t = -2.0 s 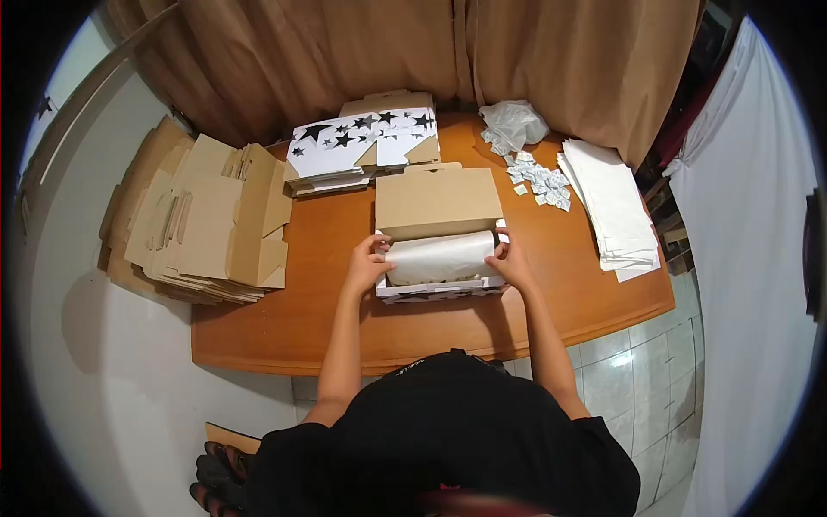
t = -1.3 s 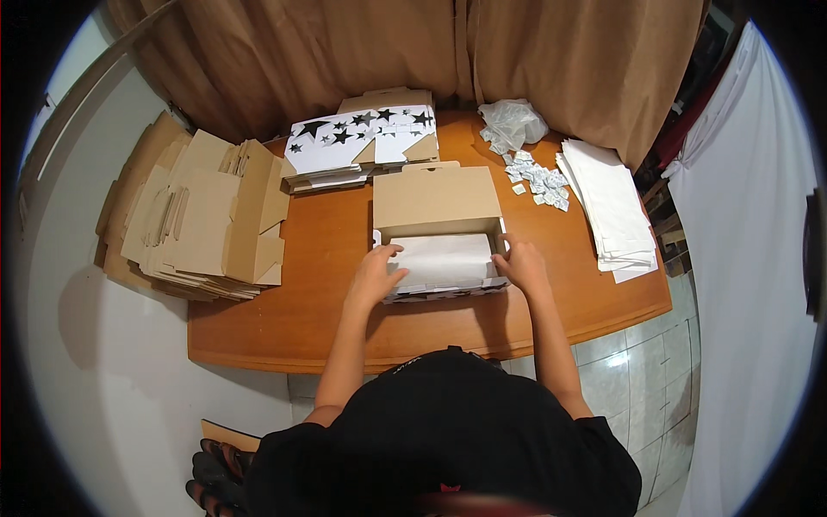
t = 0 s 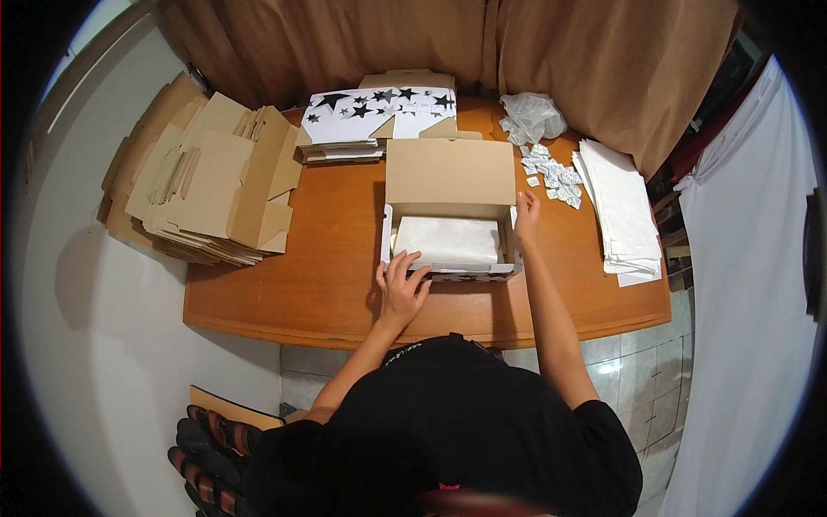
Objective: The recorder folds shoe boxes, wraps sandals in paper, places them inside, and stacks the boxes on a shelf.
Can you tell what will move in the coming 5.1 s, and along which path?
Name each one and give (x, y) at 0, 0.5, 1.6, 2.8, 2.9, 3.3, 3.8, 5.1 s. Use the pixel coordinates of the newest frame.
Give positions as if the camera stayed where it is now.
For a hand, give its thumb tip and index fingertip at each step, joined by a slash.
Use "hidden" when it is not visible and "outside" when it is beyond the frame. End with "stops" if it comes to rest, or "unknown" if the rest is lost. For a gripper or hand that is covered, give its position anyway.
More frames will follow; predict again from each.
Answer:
white wrapping paper sheet: (447, 242) (450, 243) (456, 211) (451, 234) stops
left hand: (426, 280)/(427, 269) (441, 254)/(414, 224) (414, 194)/(404, 190) (412, 224)/(409, 215) (410, 233)/(407, 221) (409, 237)/(398, 217) (409, 259)/(405, 243) (467, 271)/(465, 254)
right hand: (518, 194)/(525, 191) (534, 207)/(536, 206) (529, 212)/(528, 204) (518, 209)/(516, 214) (507, 224)/(517, 215) (510, 225)/(522, 206) (511, 230)/(521, 216) (522, 206)/(527, 196)

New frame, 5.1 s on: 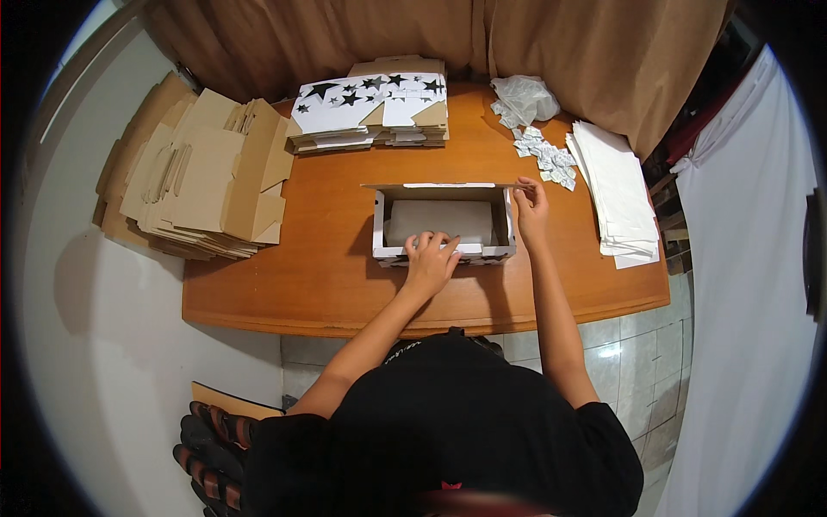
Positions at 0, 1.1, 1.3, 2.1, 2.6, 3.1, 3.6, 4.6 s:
white shoe box with black stars: (443, 225) (442, 222) (443, 221) (443, 218) (442, 216) (442, 215) (441, 217) (420, 251)
left hand: (460, 255)/(458, 238) (429, 287)/(437, 268) (427, 285)/(438, 266) (407, 250)/(399, 234) (408, 248)/(403, 239) (427, 256)/(425, 240) (430, 257)/(431, 239) (404, 266)/(358, 252)
right hand: (514, 188)/(519, 178) (479, 251)/(491, 231) (479, 252)/(486, 231) (480, 249)/(485, 233) (477, 254)/(483, 237) (454, 262)/(457, 248) (446, 255)/(446, 250) (467, 255)/(480, 247)

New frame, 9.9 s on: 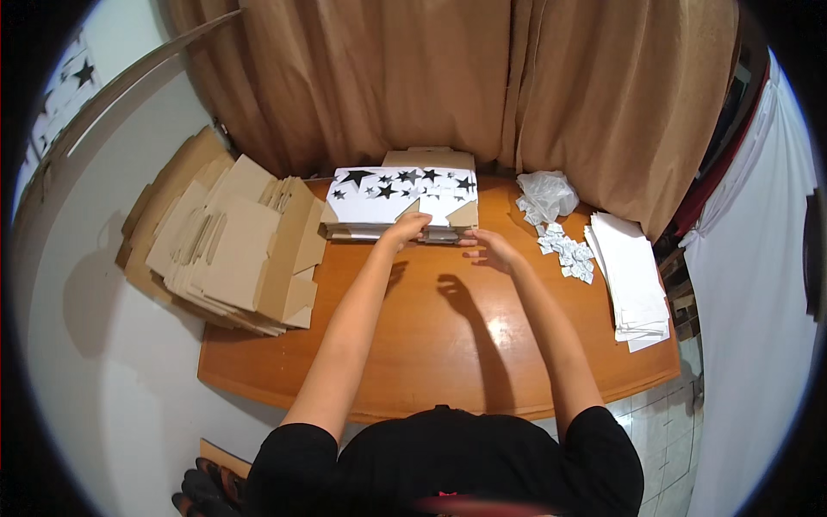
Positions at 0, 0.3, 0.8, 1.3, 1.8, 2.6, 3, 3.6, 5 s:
white shoe box with black stars: (402, 193) (409, 194) (404, 191) (455, 173) (464, 243) (459, 319) (455, 327) (458, 336) (457, 343)
left hand: (435, 217)/(434, 220) (436, 218)/(427, 222) (431, 199)/(434, 204) (450, 138)/(456, 140) (361, 238)/(370, 251) (400, 329)/(389, 303) (421, 358)/(397, 323) (436, 386)/(403, 330) (422, 381)/(388, 337)
right hand: (472, 231)/(462, 234) (475, 224)/(464, 226) (460, 228)/(452, 228) (452, 235)/(483, 221) (554, 258)/(557, 253) (512, 273)/(511, 261) (507, 278)/(510, 265) (505, 334)/(524, 309) (523, 331)/(522, 307)

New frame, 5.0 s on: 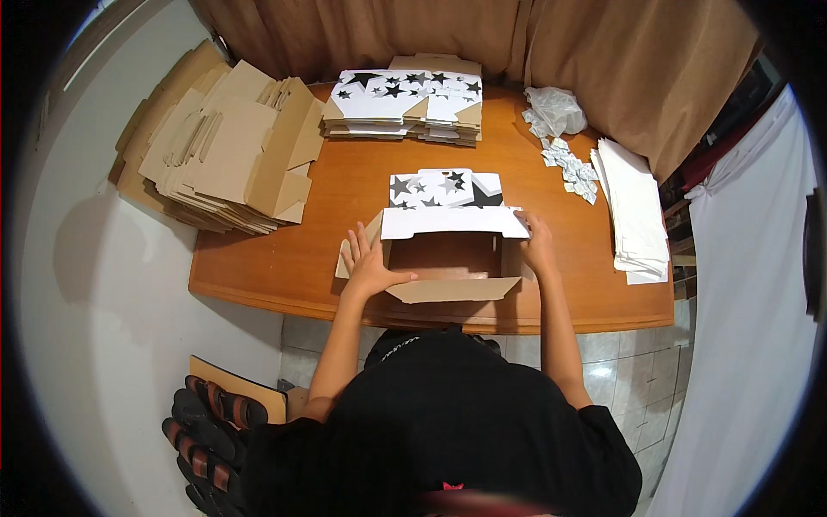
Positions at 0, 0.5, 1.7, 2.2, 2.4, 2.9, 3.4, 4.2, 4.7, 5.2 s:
white shoe box with black stars: (452, 242) (445, 242) (438, 245) (440, 244) (440, 245) (439, 245) (440, 246) (439, 240) (439, 238) (425, 217)
left hand: (413, 279)/(380, 231) (433, 285)/(415, 228) (426, 279)/(419, 237) (395, 276)/(380, 237) (420, 296)/(415, 256) (424, 296)/(413, 256) (417, 310)/(417, 266) (400, 244)/(376, 219) (390, 249)/(371, 240) (395, 245)/(357, 213)
right hand: (521, 238)/(522, 212) (509, 259)/(513, 224) (481, 248)/(517, 212) (475, 247)/(495, 204) (475, 247)/(496, 206) (471, 245)/(497, 209) (472, 244)/(502, 209) (467, 249)/(500, 215) (472, 249)/(502, 217) (484, 237)/(512, 217)

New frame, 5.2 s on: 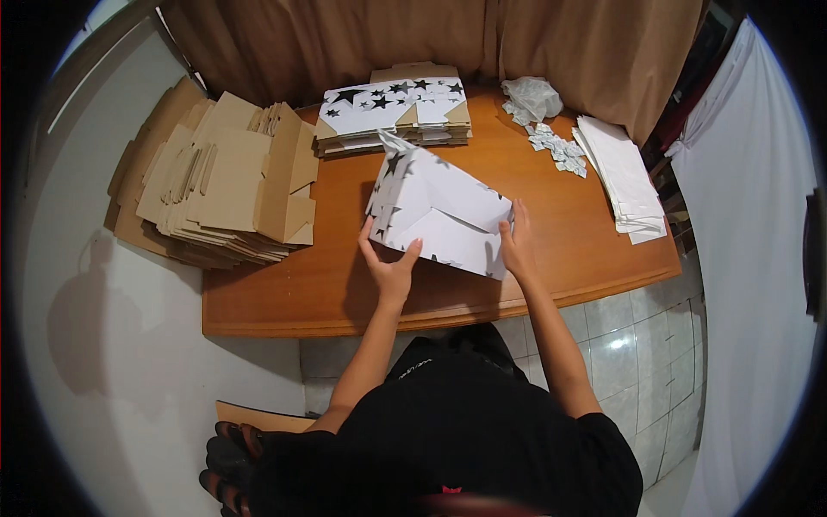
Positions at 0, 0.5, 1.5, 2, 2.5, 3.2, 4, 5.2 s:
white shoe box with black stars: (439, 213) (453, 196) (477, 208) (476, 204) (479, 200) (484, 190) stops
white wrapping paper sheet: (622, 173) (622, 173) (622, 173) (622, 173) (622, 173) (622, 173) (622, 173) (519, 163)
left hand: (418, 243)/(374, 220) (491, 261)/(501, 245) (450, 234)/(441, 224) (536, 246)/(530, 234) (542, 241)/(543, 238) (555, 226)/(556, 210) (601, 224)/(597, 203) (483, 187)/(477, 181)
right hand: (496, 223)/(517, 200) (524, 208)/(516, 211) (523, 172)/(541, 167) (533, 190)/(539, 179) (526, 220)/(534, 207) (583, 208)/(589, 201) (609, 206)/(611, 203) (565, 204)/(568, 189)

